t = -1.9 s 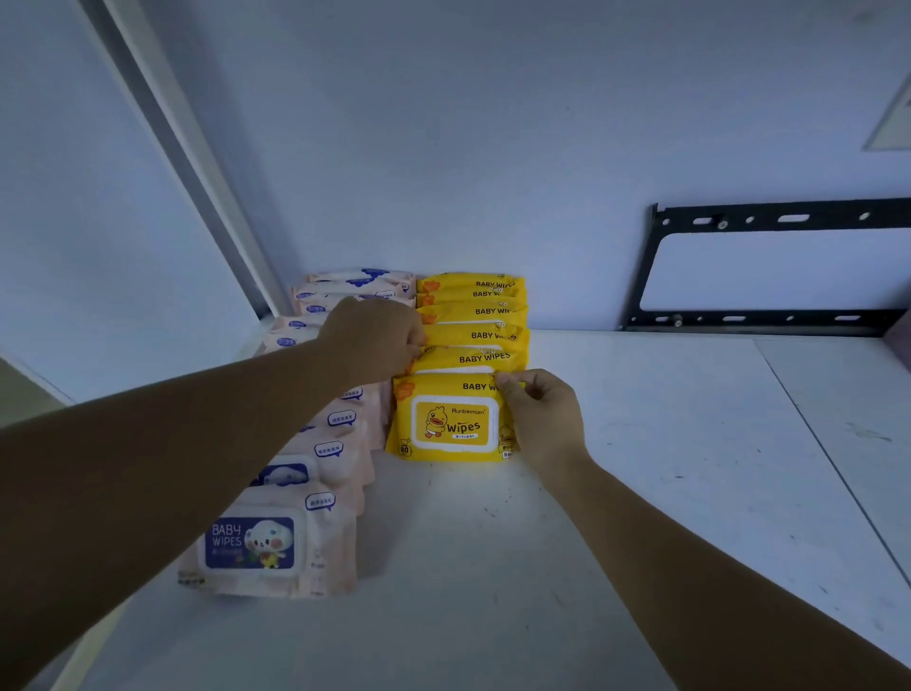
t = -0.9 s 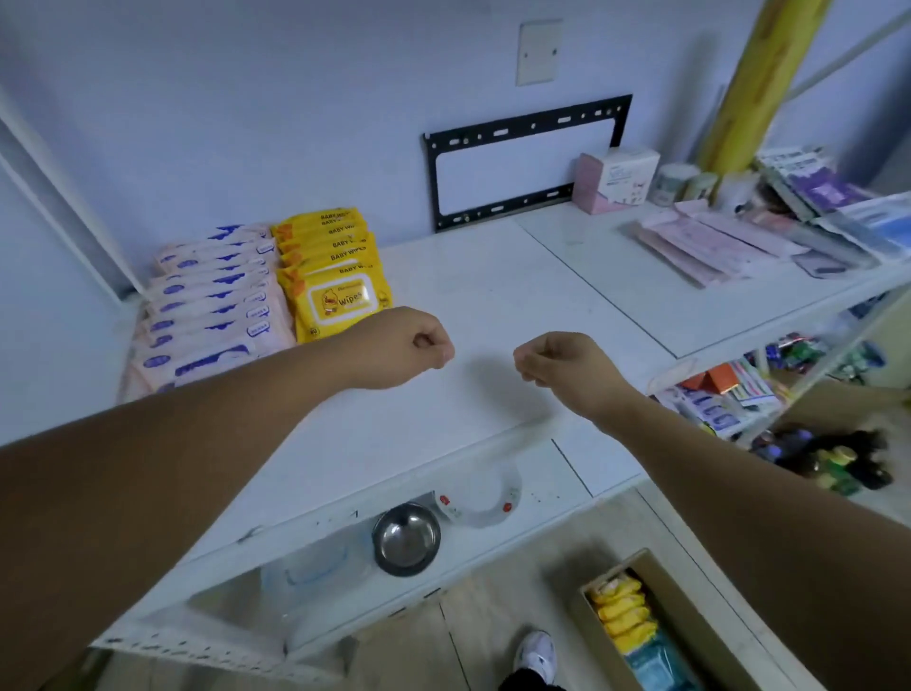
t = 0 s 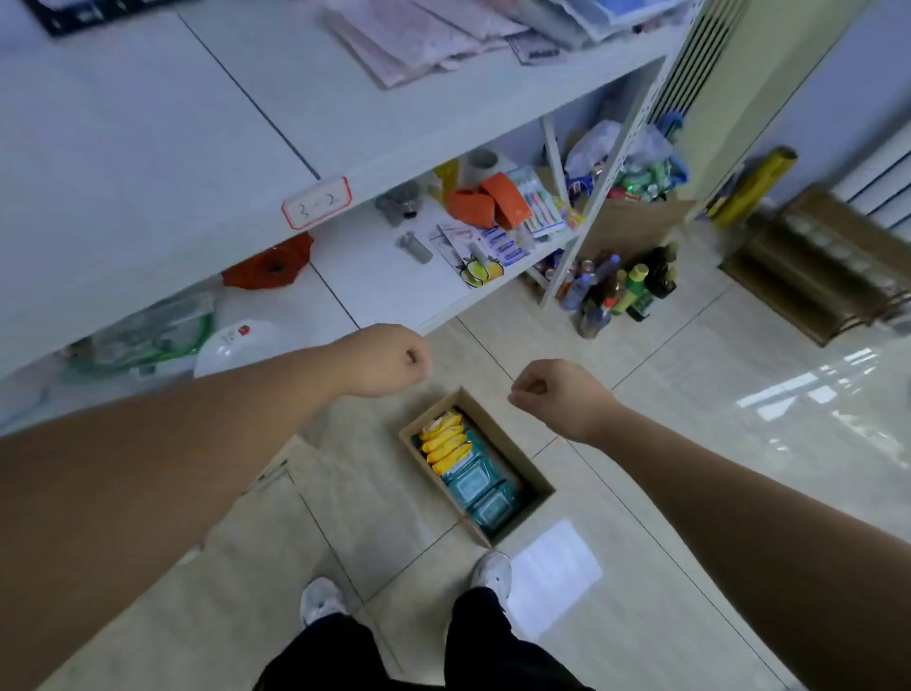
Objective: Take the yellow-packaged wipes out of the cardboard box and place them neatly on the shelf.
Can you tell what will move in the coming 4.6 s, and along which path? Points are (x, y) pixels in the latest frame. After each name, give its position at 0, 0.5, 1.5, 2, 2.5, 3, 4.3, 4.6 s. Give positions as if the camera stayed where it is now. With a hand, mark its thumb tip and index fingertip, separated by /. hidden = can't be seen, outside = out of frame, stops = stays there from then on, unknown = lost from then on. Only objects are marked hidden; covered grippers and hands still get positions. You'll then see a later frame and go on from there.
yellow baby wipes pack: (447, 447) (447, 447) (447, 447) (457, 439) (483, 396) (524, 261) outside outside
yellow baby wipes pack: (453, 459) (453, 459) (453, 459) (462, 458) (489, 433) (534, 304) outside outside
left hand: (427, 369)/(423, 377) (454, 429)/(445, 435) (437, 457)/(433, 452) (442, 443)/(439, 442) (467, 388)/(464, 385) (493, 248)/(490, 243) outside outside
right hand: (511, 396)/(517, 399) (517, 432)/(515, 431) (467, 446)/(465, 445) (478, 450)/(480, 453) (511, 427)/(515, 430) (567, 286)/(572, 296) outside outside

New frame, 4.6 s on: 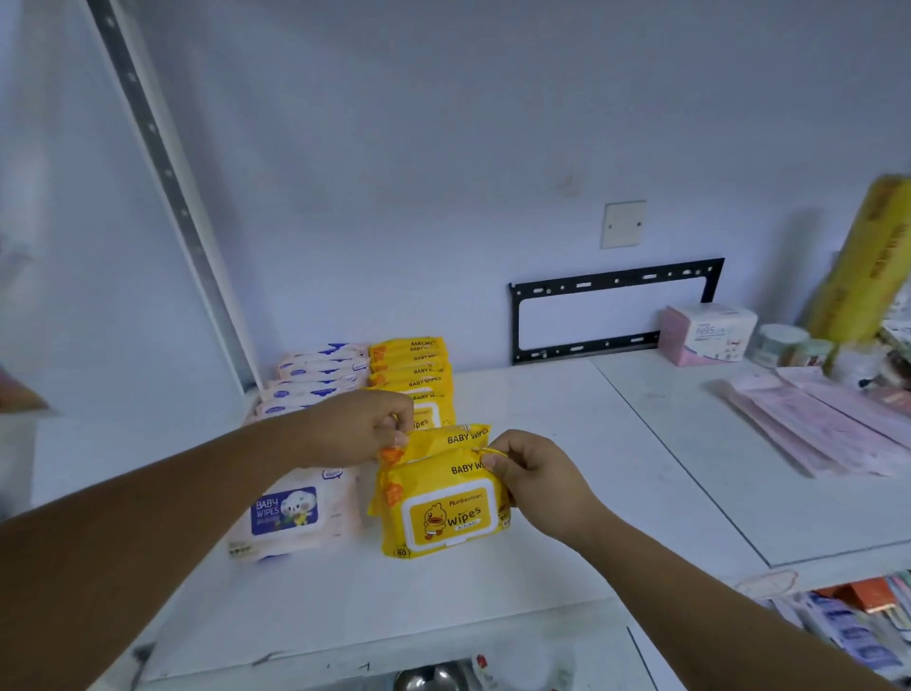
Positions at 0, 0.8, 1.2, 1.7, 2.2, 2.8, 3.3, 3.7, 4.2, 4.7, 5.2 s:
yellow baby wipes pack: (438, 446) (416, 415) stops
yellow baby wipes pack: (444, 506) (412, 452) (408, 446) (403, 451) stops
left hand: (408, 437)/(402, 439) (382, 410)/(384, 411) (383, 401)/(380, 405) (425, 414)/(424, 419) (549, 568)/(547, 570) outside outside outside outside outside outside
right hand: (488, 456)/(488, 473) (440, 422)/(441, 434) (439, 418)/(438, 429) (478, 417)/(484, 426) (632, 585)/(643, 595) outside outside outside outside outside outside

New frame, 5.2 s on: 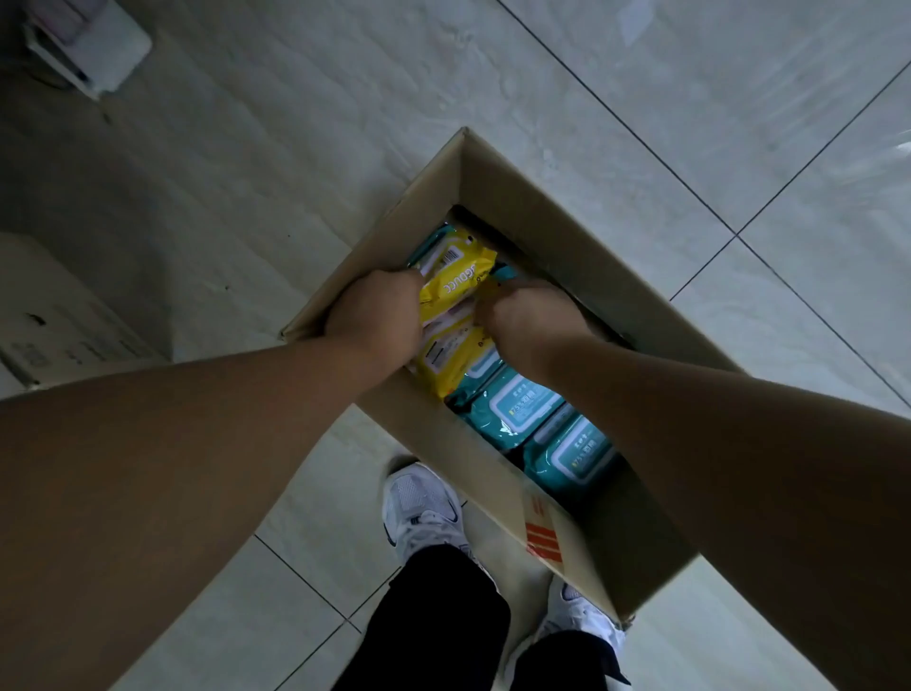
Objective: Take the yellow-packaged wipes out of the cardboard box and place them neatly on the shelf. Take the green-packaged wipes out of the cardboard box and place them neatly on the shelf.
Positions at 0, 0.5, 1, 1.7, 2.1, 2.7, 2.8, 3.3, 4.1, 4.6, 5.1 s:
yellow baby wipes pack: (453, 274) (478, 298) hidden hidden hidden hidden hidden hidden hidden hidden hidden
yellow baby wipes pack: (455, 349) (559, 381) hidden hidden hidden hidden hidden hidden hidden hidden hidden
left hand: (414, 313)/(419, 291) (410, 278)/(441, 278) unknown
right hand: (506, 323)/(493, 322) (601, 329)/(608, 346) unknown

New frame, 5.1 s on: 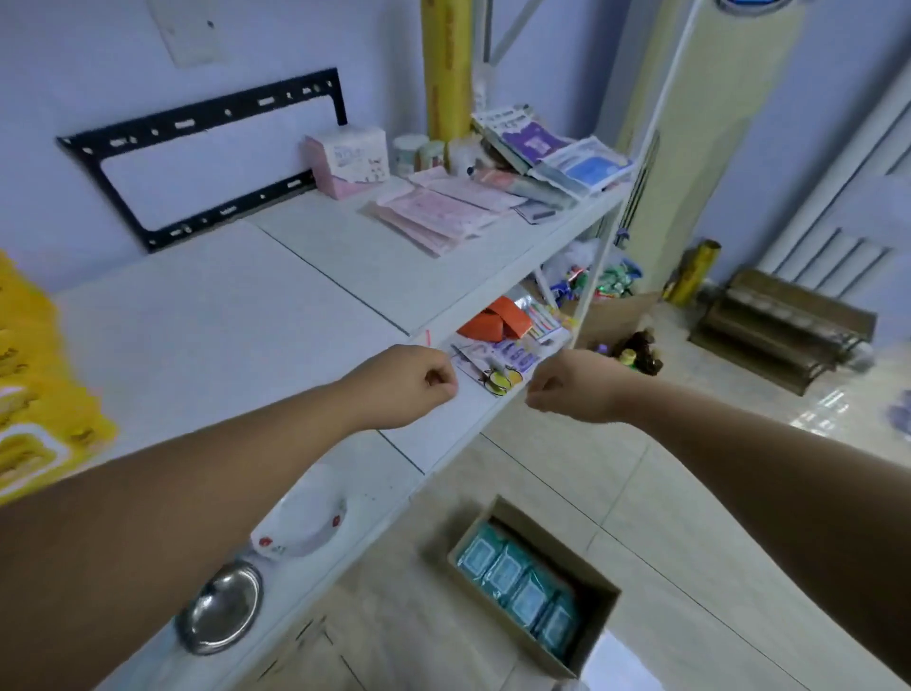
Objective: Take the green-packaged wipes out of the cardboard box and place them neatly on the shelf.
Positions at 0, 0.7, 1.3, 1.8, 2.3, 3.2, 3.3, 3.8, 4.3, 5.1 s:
green wipes pack: (530, 598) (530, 598) (530, 598) (530, 598) (534, 598) (541, 569) (542, 563) (558, 496) (584, 336) (149, 214)
green wipes pack: (558, 624) (558, 624) (558, 624) (558, 624) (556, 627) (563, 598) (565, 591) (587, 538) (625, 391) (246, 282)
left hand: (451, 388)/(448, 394) (559, 506)/(557, 512) (532, 573)/(521, 577) (528, 598)/(512, 583) (535, 605)/(521, 598) (534, 583)/(527, 568) (536, 575)/(531, 559) (557, 496)/(559, 489) (584, 331)/(576, 330) (172, 221)/(177, 215)
right hand: (531, 397)/(542, 405) (626, 516)/(630, 521) (583, 582)/(588, 581) (561, 597)/(567, 592) (556, 607)/(563, 605) (568, 589)/(573, 587) (572, 582)/(578, 580) (599, 526)/(615, 531) (636, 368)/(643, 376) (303, 225)/(321, 232)

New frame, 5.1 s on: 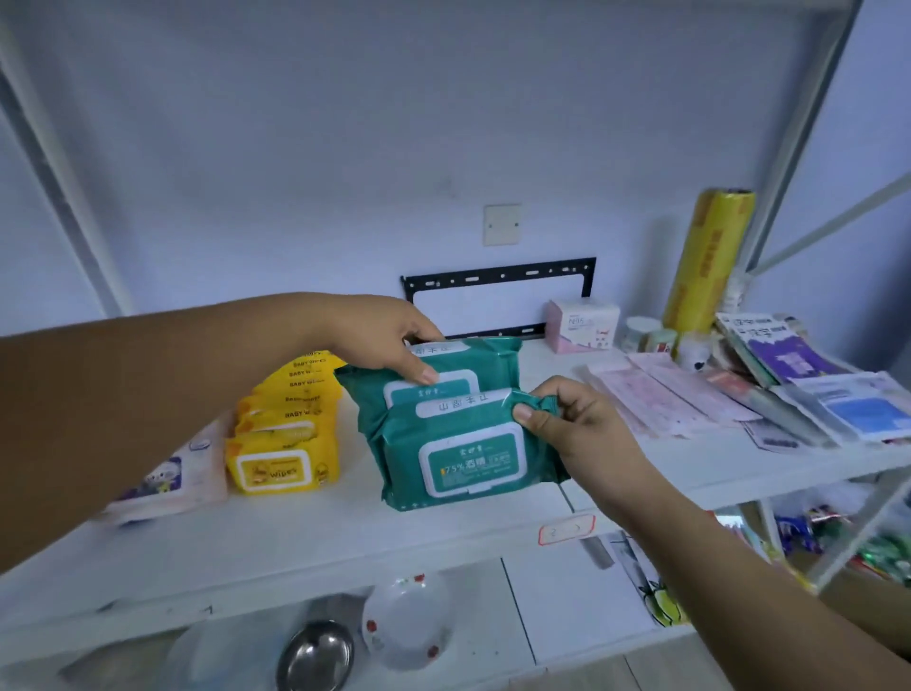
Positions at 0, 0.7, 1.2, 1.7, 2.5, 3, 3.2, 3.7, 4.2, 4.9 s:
green wipes pack: (433, 376) (389, 331) (387, 347) (380, 348) (372, 344) (389, 353) stops
green wipes pack: (467, 450) (396, 373) (386, 379) (384, 382) stops
left hand: (441, 379)/(445, 372) (399, 347)/(404, 342) (388, 361)/(389, 359) (383, 353)/(386, 349) (370, 355)/(377, 344) (439, 354)/(445, 352) (529, 406)/(535, 406) (760, 617)/(757, 616) outside outside
right hand: (521, 408)/(531, 420) (441, 355)/(442, 361) (419, 366)/(419, 368) (414, 365)/(419, 367) (415, 371)/(427, 375) (459, 394)/(480, 406) (539, 429)/(549, 442) (785, 645)/(789, 665) outside outside

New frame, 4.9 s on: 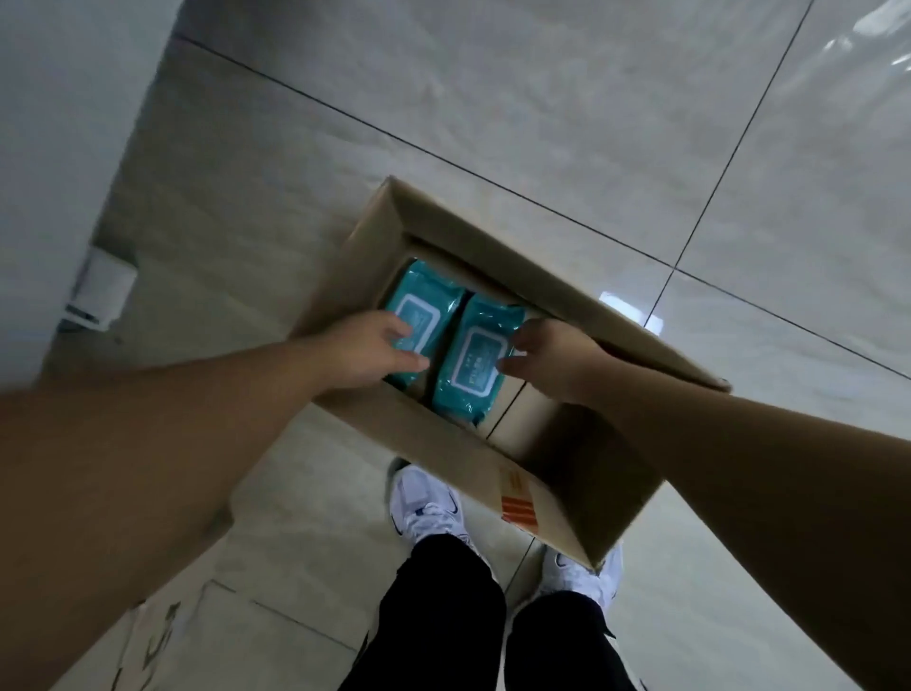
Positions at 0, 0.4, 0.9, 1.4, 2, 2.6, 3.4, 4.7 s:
green wipes pack: (419, 316) (418, 316) (445, 360) (455, 385) (467, 418) hidden hidden hidden
green wipes pack: (477, 359) (474, 360) (476, 411) (499, 430) (596, 503) hidden hidden hidden
left hand: (427, 371)/(404, 339) (435, 362)/(393, 289) (442, 384)/(418, 348) (461, 398)/(439, 383) (509, 445)/(462, 412) unknown
right hand: (497, 362)/(502, 349) (485, 365)/(494, 306) (472, 412)/(484, 362) (503, 431)/(511, 401) (618, 518)/(628, 472) unknown

